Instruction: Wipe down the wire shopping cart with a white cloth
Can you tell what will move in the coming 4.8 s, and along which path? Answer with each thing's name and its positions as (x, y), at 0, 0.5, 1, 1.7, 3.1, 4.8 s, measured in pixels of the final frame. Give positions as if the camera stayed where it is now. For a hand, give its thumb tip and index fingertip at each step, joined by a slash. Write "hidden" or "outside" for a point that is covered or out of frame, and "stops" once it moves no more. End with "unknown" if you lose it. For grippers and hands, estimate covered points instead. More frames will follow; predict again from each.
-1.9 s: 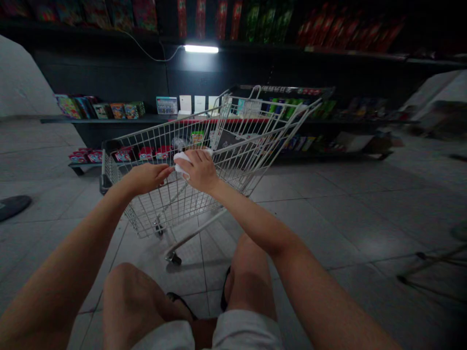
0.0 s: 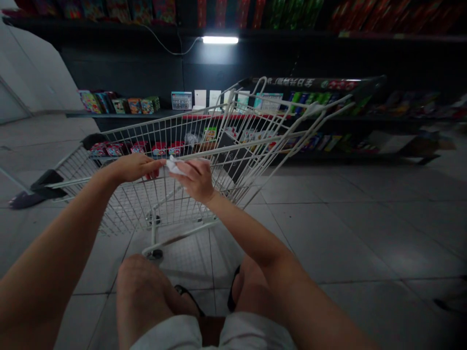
wire shopping cart: (191, 165) (192, 167) (193, 169) (185, 172) (189, 173) (177, 173)
white cloth: (177, 166) (191, 187) (206, 185) (226, 182) (249, 160) (229, 202)
left hand: (166, 163)/(155, 179) (165, 165)/(154, 180) (165, 164)/(154, 180) (160, 164)/(147, 182) (258, 139)/(241, 145) (229, 153)/(211, 156)
right hand: (178, 184)/(169, 181) (188, 204)/(185, 204) unknown

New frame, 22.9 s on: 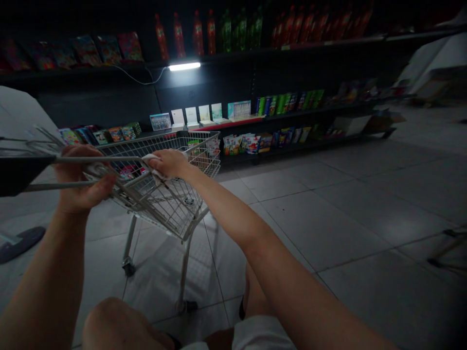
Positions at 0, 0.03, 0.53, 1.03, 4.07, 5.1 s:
wire shopping cart: (160, 184) (160, 184) (154, 190) (164, 189) (160, 196) (156, 196)
white cloth: (153, 163) (152, 163) (146, 173) (181, 165) (163, 173) (168, 171)
right hand: (148, 159)/(150, 165) (146, 160)/(150, 166) (139, 167)/(146, 170) (175, 157)/(180, 160) (152, 163)/(143, 168) (155, 172)/(163, 171)

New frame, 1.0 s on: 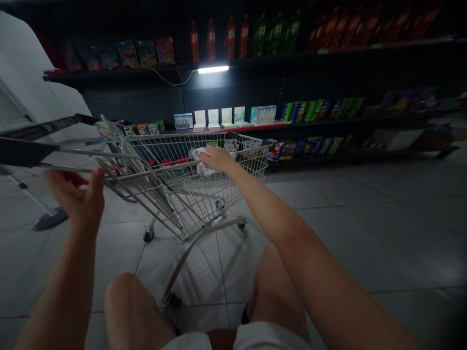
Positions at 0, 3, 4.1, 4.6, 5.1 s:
wire shopping cart: (186, 183) (185, 188) (181, 187) (179, 188) (181, 191)
white cloth: (204, 162) (189, 167) (193, 166) (176, 161) (154, 154)
left hand: (100, 180)/(86, 185) (153, 180)/(141, 179) (151, 181)/(138, 179) (147, 184)/(135, 181) (142, 182)/(128, 179)
right hand: (201, 154)/(203, 157) (180, 157)/(172, 161) (182, 166)/(189, 166) unknown

